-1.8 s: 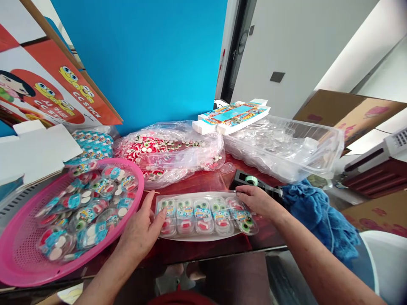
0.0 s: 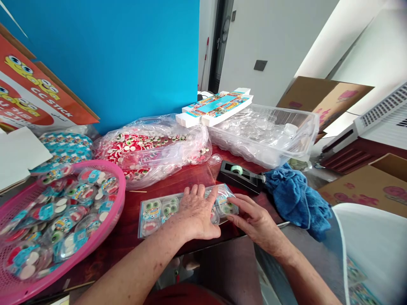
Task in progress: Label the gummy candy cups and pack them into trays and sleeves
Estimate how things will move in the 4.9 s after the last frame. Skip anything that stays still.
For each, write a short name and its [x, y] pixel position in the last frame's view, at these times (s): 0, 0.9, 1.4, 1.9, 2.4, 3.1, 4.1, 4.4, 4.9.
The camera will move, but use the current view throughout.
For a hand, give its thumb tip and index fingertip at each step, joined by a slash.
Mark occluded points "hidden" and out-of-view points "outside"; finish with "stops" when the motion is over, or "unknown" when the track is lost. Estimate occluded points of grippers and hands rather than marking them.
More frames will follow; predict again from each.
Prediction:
gummy candy cup with blue label: [228, 207] [226, 203] [226, 203] [226, 203] [226, 202] [218, 207] [214, 204] stops
left hand: [216, 228]/[216, 187] [218, 226]/[223, 192] [201, 228]/[219, 194] [214, 226]/[218, 188] [212, 216]/[215, 188] [211, 212]/[216, 187] [206, 213]/[213, 186] stops
right hand: [229, 214]/[224, 200] [236, 205]/[239, 205] [239, 204]/[239, 203] [240, 207]/[238, 203] [222, 204]/[230, 184] [224, 215]/[225, 214] [220, 209]/[224, 204] [222, 209]/[226, 204] [225, 218]/[217, 219]

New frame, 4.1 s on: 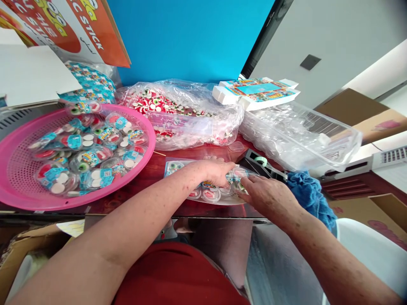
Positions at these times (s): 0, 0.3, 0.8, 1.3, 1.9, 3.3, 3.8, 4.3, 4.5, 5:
left hand: [229, 189]/[240, 168] [229, 189]/[237, 169] [229, 190]/[236, 169] [227, 189]/[236, 172] [227, 189]/[236, 168] [227, 188]/[235, 170] [242, 189]/[234, 169] [239, 194]/[234, 166] [237, 195]/[234, 166] [235, 195]/[233, 166]
right hand: [240, 190]/[245, 187] [244, 190]/[248, 187] [244, 199]/[235, 197] [247, 200]/[235, 198] [249, 198]/[236, 199] [259, 198]/[237, 193] [256, 202]/[239, 193] [258, 201]/[239, 193] [259, 202]/[241, 193] [261, 202]/[242, 196]

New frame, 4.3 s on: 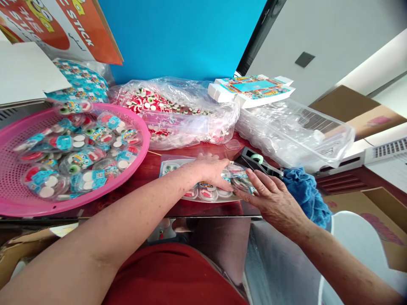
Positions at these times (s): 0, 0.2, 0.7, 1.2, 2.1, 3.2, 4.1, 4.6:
left hand: [236, 192]/[230, 164] [233, 193]/[230, 164] [232, 193]/[229, 164] [232, 193]/[229, 165] stops
right hand: [255, 199]/[236, 191] [255, 199]/[237, 191] [258, 199]/[239, 194] [256, 193]/[242, 192] [234, 193]/[220, 170] [240, 187]/[223, 169] [240, 190]/[226, 164] [239, 192]/[229, 164]

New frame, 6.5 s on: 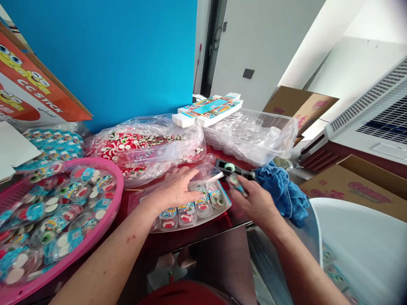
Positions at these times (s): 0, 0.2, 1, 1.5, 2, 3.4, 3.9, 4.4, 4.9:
clear plastic tray lid: [177, 188] [178, 195] [184, 197] [183, 202] [183, 200] [179, 204] stops
gummy candy cup with blue label: [237, 185] [216, 196] [222, 200] hidden hidden hidden hidden hidden hidden
left hand: [202, 195]/[200, 173] [207, 202]/[203, 179] [215, 212]/[212, 184] [215, 225]/[213, 188] [202, 215]/[209, 184] [203, 223]/[207, 182] [202, 206]/[203, 175] [206, 231]/[208, 186] [200, 219]/[209, 183]
right hand: [231, 190]/[231, 181] [212, 196]/[218, 183] [233, 202]/[228, 193] [232, 188]/[228, 180] [220, 185]/[213, 187] [209, 208]/[217, 187] [209, 200]/[228, 178] [213, 201]/[231, 181] [214, 208]/[219, 187]

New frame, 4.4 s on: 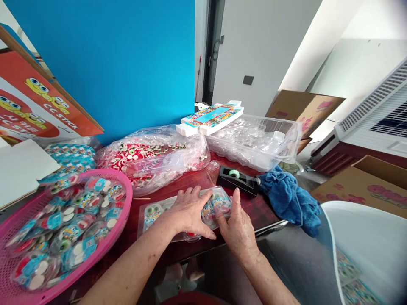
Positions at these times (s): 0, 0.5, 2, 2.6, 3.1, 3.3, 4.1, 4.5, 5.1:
left hand: [213, 239]/[213, 193] [207, 227]/[214, 190] [205, 229]/[214, 193] [203, 230]/[212, 195] [201, 228]/[212, 195] [201, 228]/[211, 194] [199, 220]/[207, 188] [201, 224]/[207, 189] [205, 227]/[207, 189]
right hand: [218, 208]/[235, 187] [220, 215]/[224, 193] [222, 202]/[214, 196] [222, 222]/[217, 203] [227, 218]/[222, 208] [230, 215]/[223, 210] [220, 209]/[217, 197] [220, 201]/[223, 200] [220, 204]/[224, 200]

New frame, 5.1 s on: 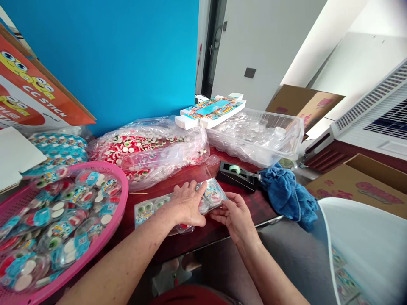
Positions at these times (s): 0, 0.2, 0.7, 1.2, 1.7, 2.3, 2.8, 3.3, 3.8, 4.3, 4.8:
clear plastic tray lid: [182, 205] [181, 205] [177, 205] [175, 209] [174, 208] [173, 207] [173, 206] [174, 207] stops
tray of gummy candy cups: [182, 209] [181, 210] [177, 210] [175, 213] [174, 212] [174, 210] [173, 210] [175, 211] stops
black tape dispenser: [238, 177] [238, 177] [238, 177] [238, 177] [236, 172] [232, 168] stops
strip of clear tape: hidden hidden hidden hidden hidden [248, 172] [253, 188] [217, 186] [211, 183] [215, 189] hidden
left hand: [205, 223]/[207, 184] [215, 207]/[205, 183] [204, 213]/[200, 182] [199, 214]/[194, 189] [199, 212]/[194, 188] [199, 212]/[195, 188] [198, 211]/[195, 189] [200, 213]/[195, 188] stops
right hand: [221, 200]/[225, 196] [219, 200]/[222, 196] [216, 188]/[212, 185] [227, 178]/[224, 178] [240, 177]/[247, 169] [253, 168]/[245, 169] [252, 187]/[255, 193] [221, 190]/[228, 195] [211, 190]/[219, 188] [212, 192]/[213, 192] [209, 179]/[208, 180]

